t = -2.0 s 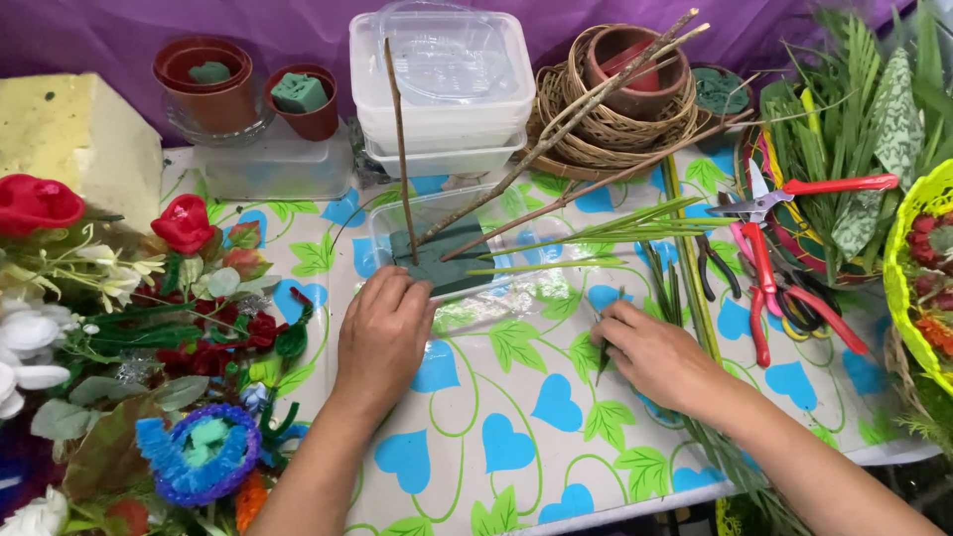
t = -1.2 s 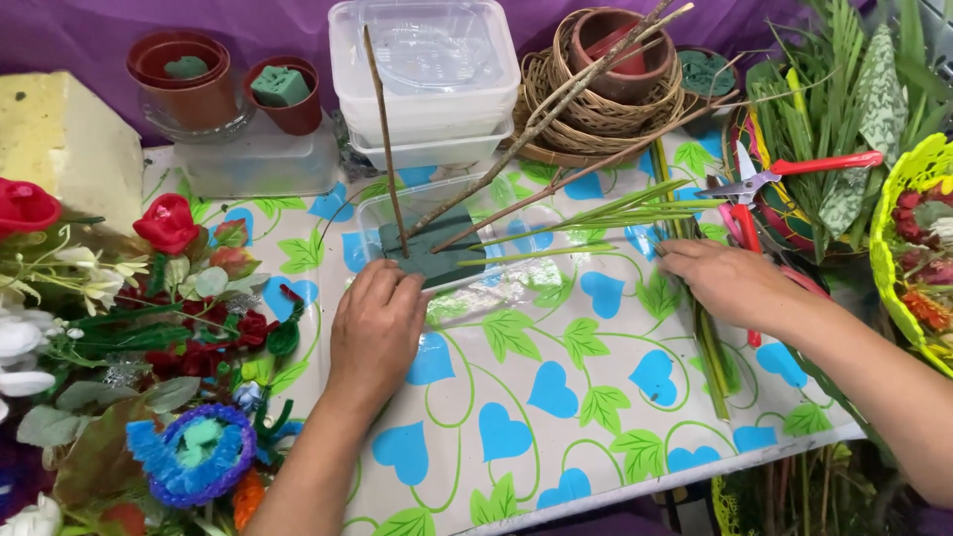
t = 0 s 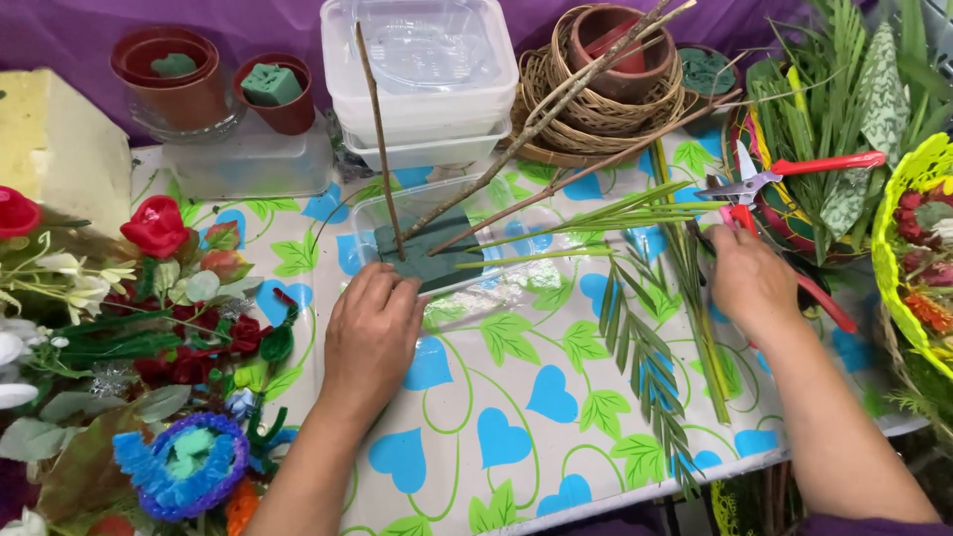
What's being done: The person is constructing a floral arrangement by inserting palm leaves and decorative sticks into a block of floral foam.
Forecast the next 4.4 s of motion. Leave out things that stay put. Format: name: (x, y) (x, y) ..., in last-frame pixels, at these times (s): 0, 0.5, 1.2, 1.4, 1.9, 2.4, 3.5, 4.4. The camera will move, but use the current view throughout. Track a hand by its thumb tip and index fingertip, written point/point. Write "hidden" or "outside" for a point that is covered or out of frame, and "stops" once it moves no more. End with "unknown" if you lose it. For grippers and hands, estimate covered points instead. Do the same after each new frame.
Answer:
long yellow-green stalk: (692, 290) (692, 290) (697, 283) (704, 293) (716, 302) (685, 208) stops
small narrow dark leaf sprig: (643, 268) (643, 268) (643, 268) (643, 268) (643, 268) (643, 268) (654, 254) (677, 236)
right hand: (739, 270)/(714, 233) (755, 262)/(752, 254) (692, 274)/(697, 241) (715, 292)/(713, 261) (716, 266)/(726, 230) (645, 280)/(648, 249) (653, 246)/(651, 235) (673, 239)/(679, 225)

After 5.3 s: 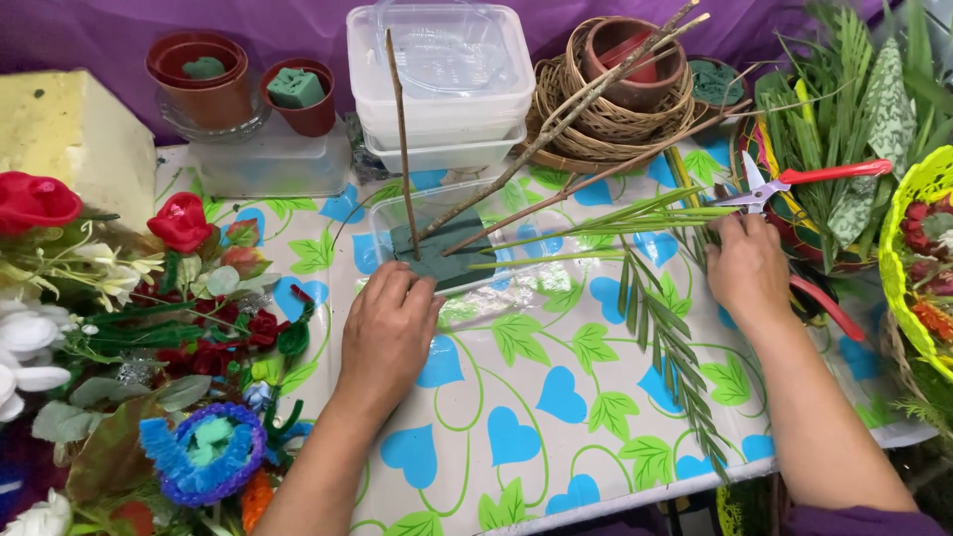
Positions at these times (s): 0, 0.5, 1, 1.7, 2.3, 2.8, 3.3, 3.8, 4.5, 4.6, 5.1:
long palm frond with trimmed leaflets: (667, 341) (667, 341) (667, 341) (667, 341) (667, 341) (662, 341) (638, 353) (697, 343) (668, 318) (641, 344) (578, 343)
left hand: (438, 299)/(427, 291) (436, 301)/(427, 290) (437, 300)/(430, 287) (437, 300)/(430, 286) (439, 299)/(431, 284) (439, 299)/(430, 286) (437, 299)/(431, 285) (438, 302)/(431, 280) (456, 304)/(445, 278) stops
right hand: (711, 247)/(718, 222) (712, 253)/(715, 226) (690, 247)/(695, 234) (709, 236)/(716, 228) (676, 253)/(677, 230) (644, 275)/(632, 266) (653, 270)/(641, 264) (649, 268)/(642, 264) (607, 299)/(603, 294) (587, 321)/(591, 302) (595, 314)/(587, 302)

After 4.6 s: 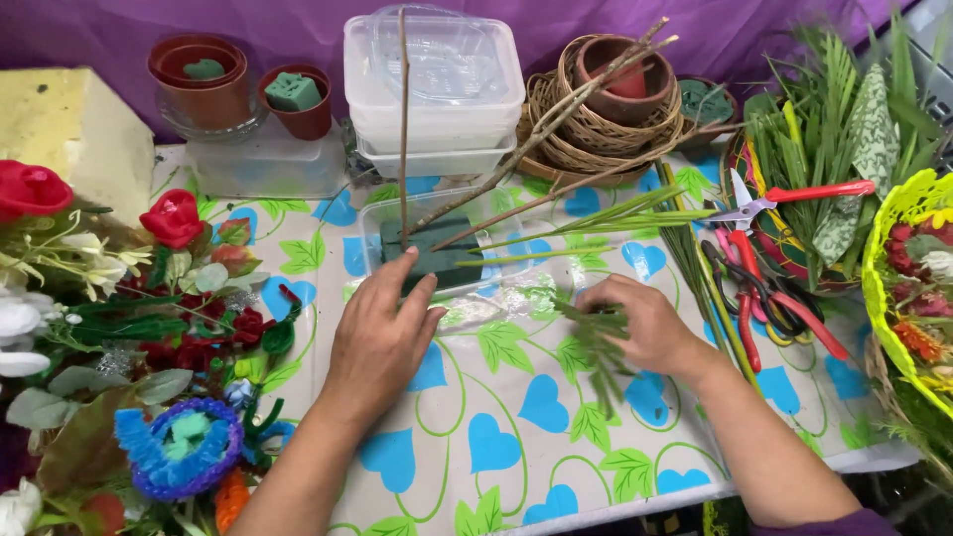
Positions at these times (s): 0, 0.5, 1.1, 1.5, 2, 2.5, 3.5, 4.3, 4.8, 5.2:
long palm frond with trimmed leaflets: (599, 339) (557, 339) (461, 322) (457, 322) (451, 327) (441, 327) (663, 80) (496, 122) (487, 123) (484, 118)
left hand: (440, 307)/(432, 281) (443, 312)/(436, 283) (442, 319)/(432, 280) (448, 321)/(432, 280) (456, 333)/(433, 283) (454, 332)/(434, 281) (438, 321)/(432, 283) stops
right hand: (572, 329)/(577, 310) (581, 323)/(573, 311) (550, 362)/(560, 332) (543, 342)/(557, 332) (532, 376)/(538, 326) (504, 337)/(486, 324) (608, 114)/(634, 84) (463, 166)/(470, 153) (458, 168)/(461, 152) (456, 165)/(457, 152)

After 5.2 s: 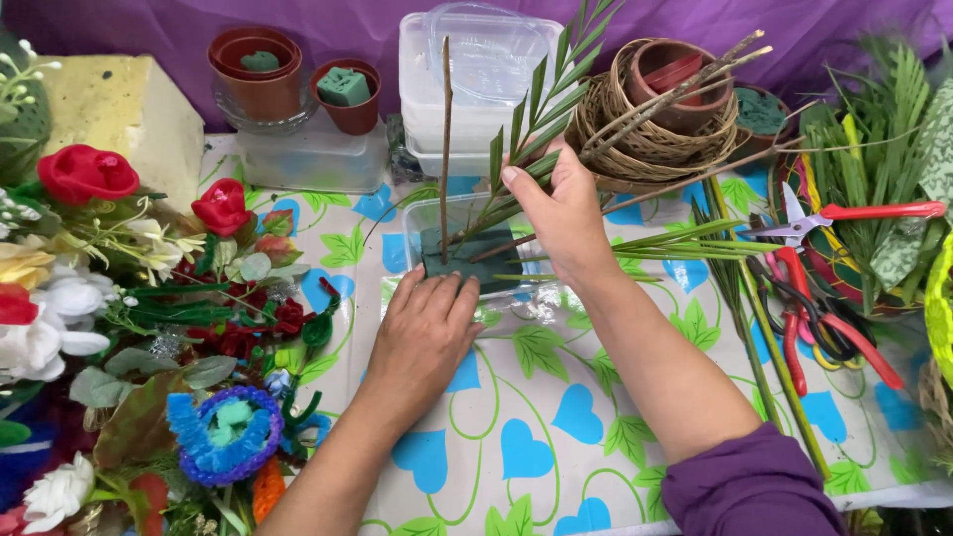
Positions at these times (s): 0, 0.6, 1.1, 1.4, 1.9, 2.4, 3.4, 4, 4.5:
long palm frond with trimmed leaflets: (541, 121) (532, 124) (536, 125) (533, 124) (537, 124) (526, 124) (521, 127) (514, 126) (506, 125)
left hand: (482, 323)/(475, 283) (459, 306)/(467, 296) (457, 305)/(466, 300) (457, 305)/(466, 299) (459, 307)/(468, 298) (464, 308)/(468, 296) (473, 313)/(469, 295) stops
right hand: (511, 167)/(512, 154) (507, 170)/(509, 159) (515, 165)/(516, 153) (511, 165)/(512, 155) (516, 159)/(517, 154) (507, 166)/(514, 154) (501, 166)/(502, 162) (496, 168)/(496, 164) (489, 177)/(487, 175)

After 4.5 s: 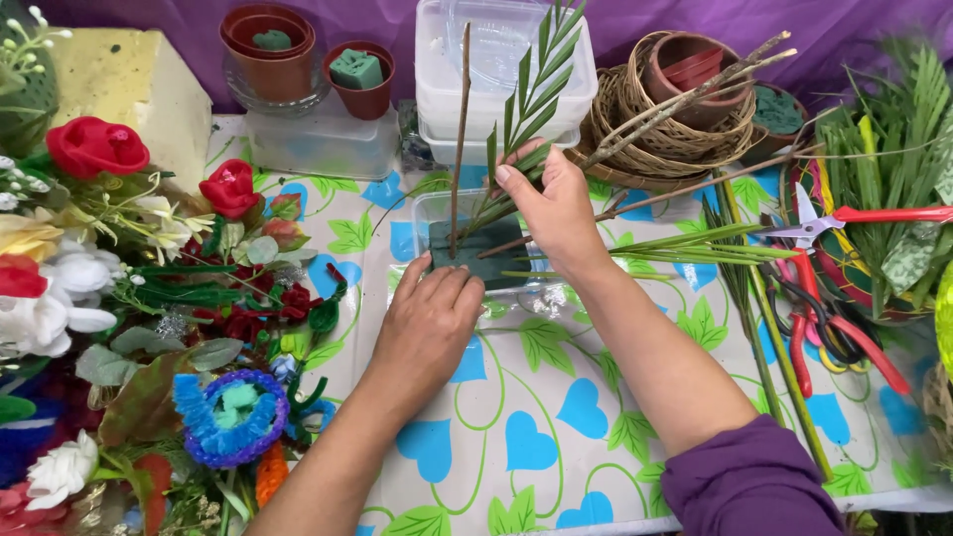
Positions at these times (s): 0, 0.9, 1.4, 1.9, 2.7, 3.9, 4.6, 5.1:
left hand: (485, 305)/(478, 286) (484, 307)/(479, 287) (484, 306)/(479, 287) (484, 306)/(479, 287) (485, 306)/(479, 287) (476, 308)/(476, 292) (476, 308)/(475, 290) (465, 306)/(477, 288)
right hand: (503, 166)/(502, 164) (498, 171)/(498, 166) (495, 176)/(495, 172) (491, 178)/(493, 178) (496, 185)/(509, 157) (628, 117)/(631, 90) (585, 206)/(569, 183) (776, 132)/(768, 124)

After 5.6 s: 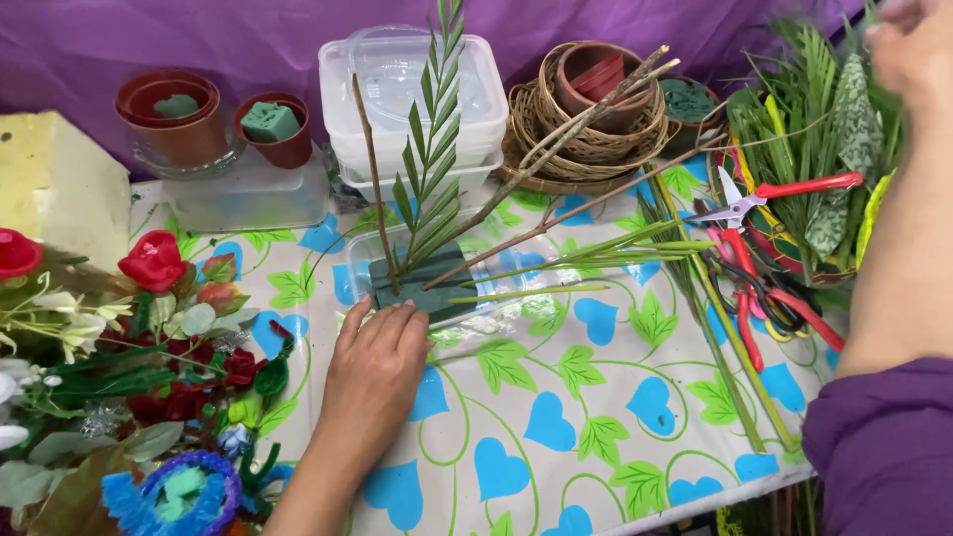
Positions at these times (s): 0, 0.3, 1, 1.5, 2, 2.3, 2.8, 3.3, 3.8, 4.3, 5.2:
short tapered palm frond: hidden (824, 72) hidden hidden (855, 152) (600, 351) (556, 359) (565, 349) (590, 356) (627, 209) (562, 192)
right hand: (873, 25)/(881, 12) (817, 76)/(844, 64) unknown

